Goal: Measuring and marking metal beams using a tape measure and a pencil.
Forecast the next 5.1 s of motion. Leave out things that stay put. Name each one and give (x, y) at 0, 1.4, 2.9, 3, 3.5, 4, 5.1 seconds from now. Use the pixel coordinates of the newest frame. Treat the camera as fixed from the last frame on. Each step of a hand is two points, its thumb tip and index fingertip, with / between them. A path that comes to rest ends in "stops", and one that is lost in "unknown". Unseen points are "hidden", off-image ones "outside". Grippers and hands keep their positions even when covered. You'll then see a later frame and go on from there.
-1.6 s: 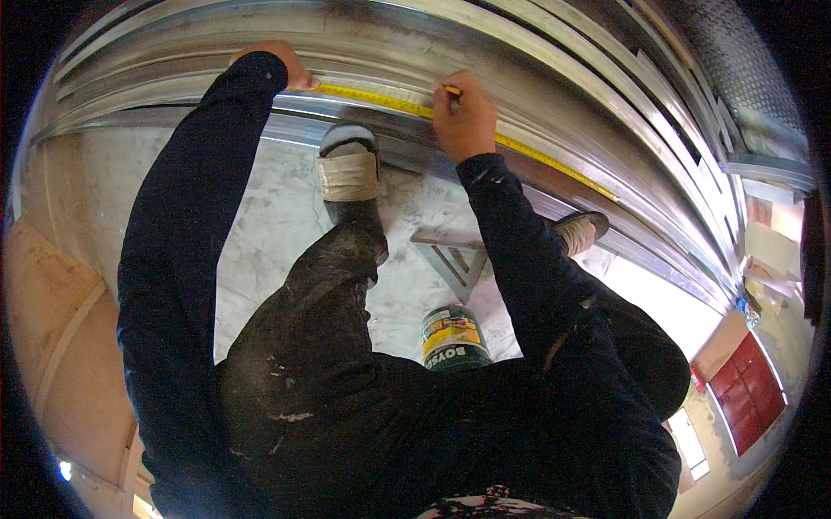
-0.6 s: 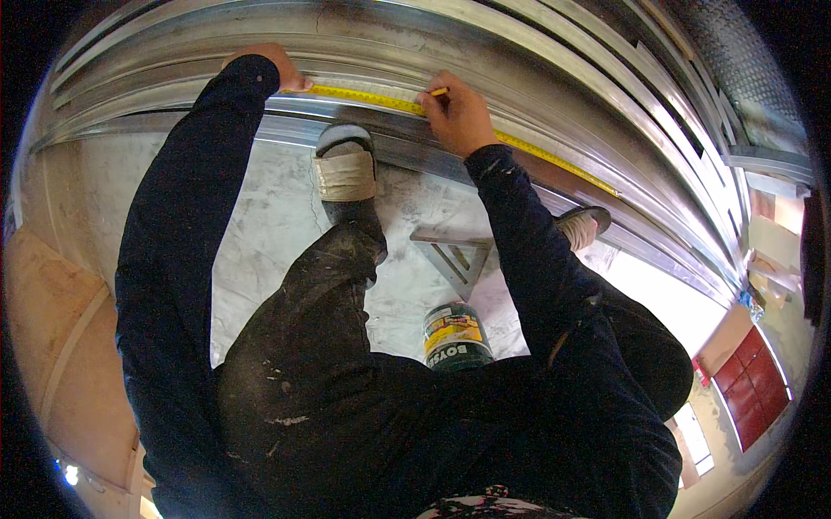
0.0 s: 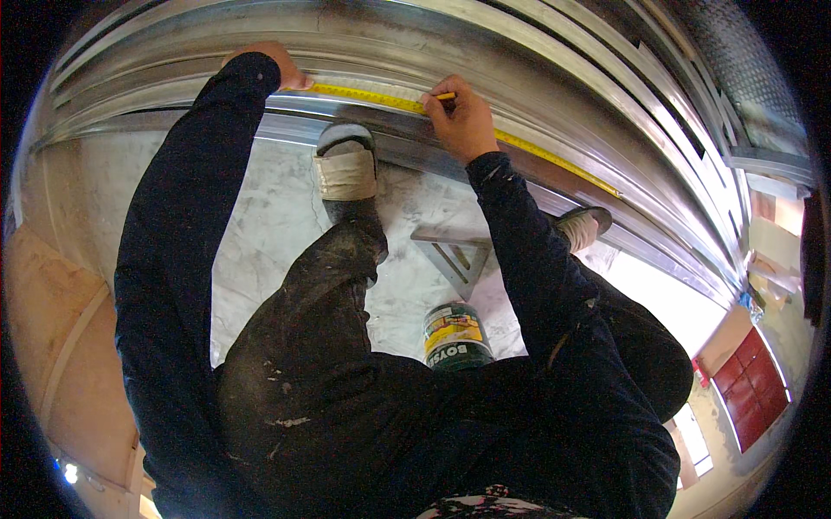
yellow tape measure: (392, 101) (395, 102) (406, 106) stops
short yellow pencil: (441, 96) (437, 95) (462, 89) (474, 88) (459, 99) stops
left hand: (300, 84)/(274, 68) (300, 85)/(272, 71) (303, 87)/(265, 85) (303, 87)/(265, 84) (302, 86)/(267, 76) (305, 86)/(268, 82) (302, 86)/(267, 74)
right hand: (427, 99)/(437, 97) (430, 97)/(438, 90) (445, 88)/(456, 88) (452, 87)/(462, 87) (442, 101)/(451, 101) (442, 101)/(451, 100) (448, 103)/(459, 103)

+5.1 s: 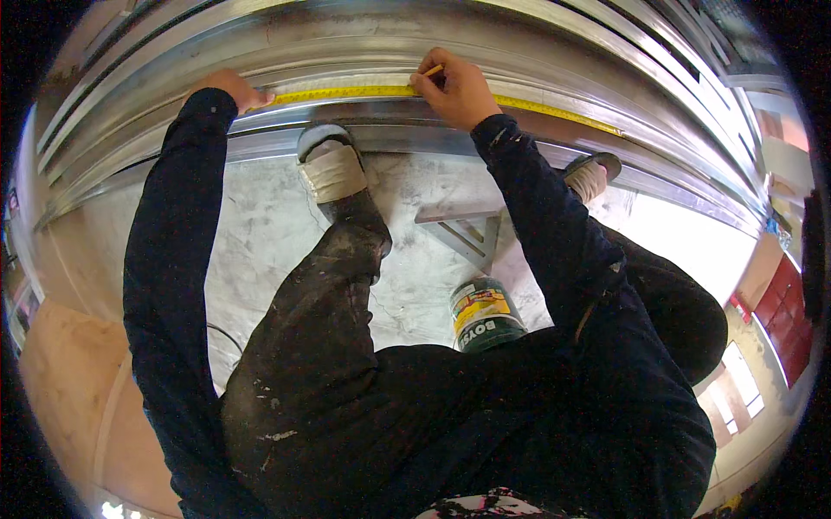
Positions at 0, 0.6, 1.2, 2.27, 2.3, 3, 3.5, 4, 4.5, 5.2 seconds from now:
short yellow pencil: (431, 71) (433, 63) (438, 71) (444, 76) (443, 76) (442, 76) (457, 71) (453, 78) (446, 76) (456, 76)
right hand: (415, 78)/(426, 75) (416, 65)/(426, 61) (420, 78)/(433, 75) (427, 80)/(438, 77) (426, 80)/(437, 77) (426, 79)/(437, 77) (436, 75)/(445, 72) (433, 80)/(445, 78) (430, 80)/(442, 76) (441, 80)/(453, 77)

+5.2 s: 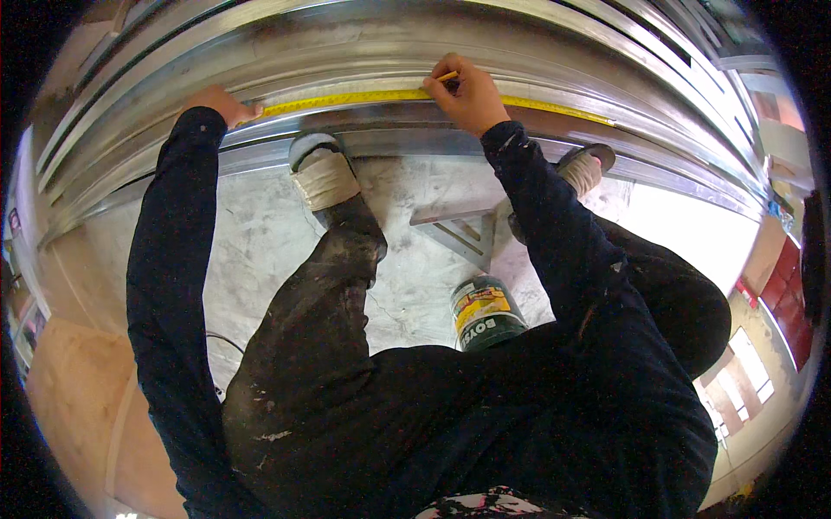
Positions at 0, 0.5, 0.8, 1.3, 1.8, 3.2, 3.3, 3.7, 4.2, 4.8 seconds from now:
short yellow pencil: (444, 78) (446, 79) (440, 77) (458, 78) (450, 80) (453, 79) (456, 80) (469, 74) stops
right hand: (429, 82)/(441, 79) (428, 83)/(441, 80) (425, 82)/(435, 78) (437, 81)/(448, 79) (434, 83)/(446, 79) (439, 83)/(449, 79) (440, 83)/(450, 79) (450, 76)/(462, 75) (447, 84)/(460, 82) (452, 73)/(461, 68)

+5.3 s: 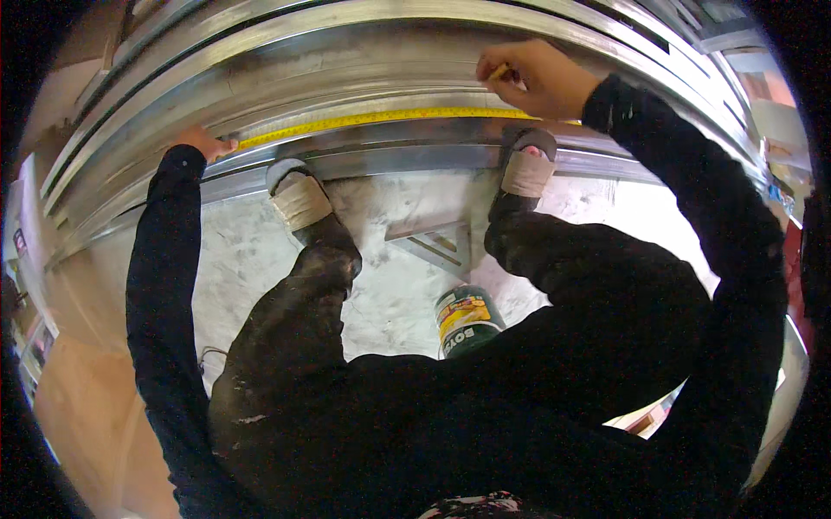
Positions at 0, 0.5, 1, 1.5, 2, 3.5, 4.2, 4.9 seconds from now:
short yellow pencil: (497, 73) (423, 90) (420, 92) (421, 94) (421, 85) (440, 87) (436, 97) (443, 92)
right hand: (490, 83)/(481, 74) (412, 104)/(414, 99) (411, 103)/(414, 97) (410, 104)/(414, 99) (411, 92)/(412, 85) (425, 95)/(429, 90) (424, 108)/(427, 100) (429, 101)/(432, 94)

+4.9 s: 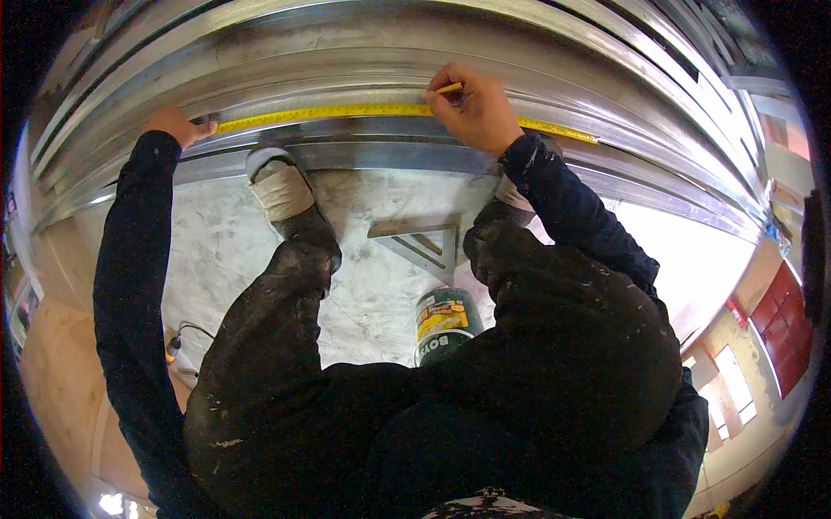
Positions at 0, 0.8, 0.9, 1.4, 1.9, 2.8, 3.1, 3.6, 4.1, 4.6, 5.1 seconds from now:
short yellow pencil: (447, 88) (444, 94) (443, 94) (453, 93) (448, 93) (460, 95) (459, 95) (455, 92) (465, 94) (462, 94) (483, 85)
right hand: (430, 97)/(434, 90) (429, 103)/(435, 98) (428, 102)/(433, 96) (440, 101)/(442, 94) (436, 101)/(440, 97) (445, 104)/(448, 95) (445, 105)/(448, 97) (444, 99)/(449, 92) (452, 103)/(454, 96) (450, 104)/(452, 95) (469, 85)/(465, 76)

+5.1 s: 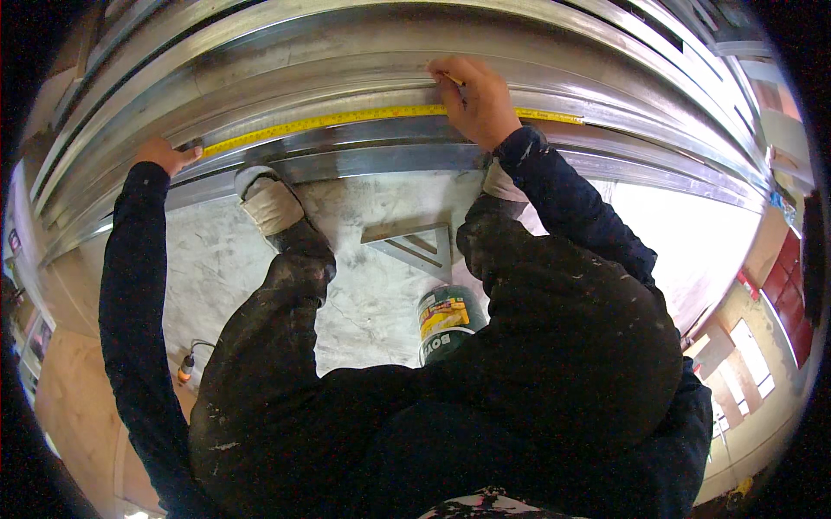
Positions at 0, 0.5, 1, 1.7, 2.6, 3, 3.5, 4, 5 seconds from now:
yellow tape measure: (357, 115) (356, 118) (354, 118) (358, 117) (394, 113) stops
short yellow pencil: (452, 79) (451, 74) (449, 71) (449, 70) (450, 69) (459, 69) (444, 90) (439, 94) (446, 95)
left hand: (199, 156)/(162, 163) (195, 157)/(157, 156) (197, 157)/(160, 168) (183, 174)/(180, 169) (305, 150)/(347, 119) stops
right hand: (438, 81)/(433, 73) (430, 105)/(445, 64) (427, 104)/(445, 60) (427, 105)/(446, 63) (426, 104)/(446, 60) (429, 101)/(449, 58) (432, 100)/(428, 93) stops

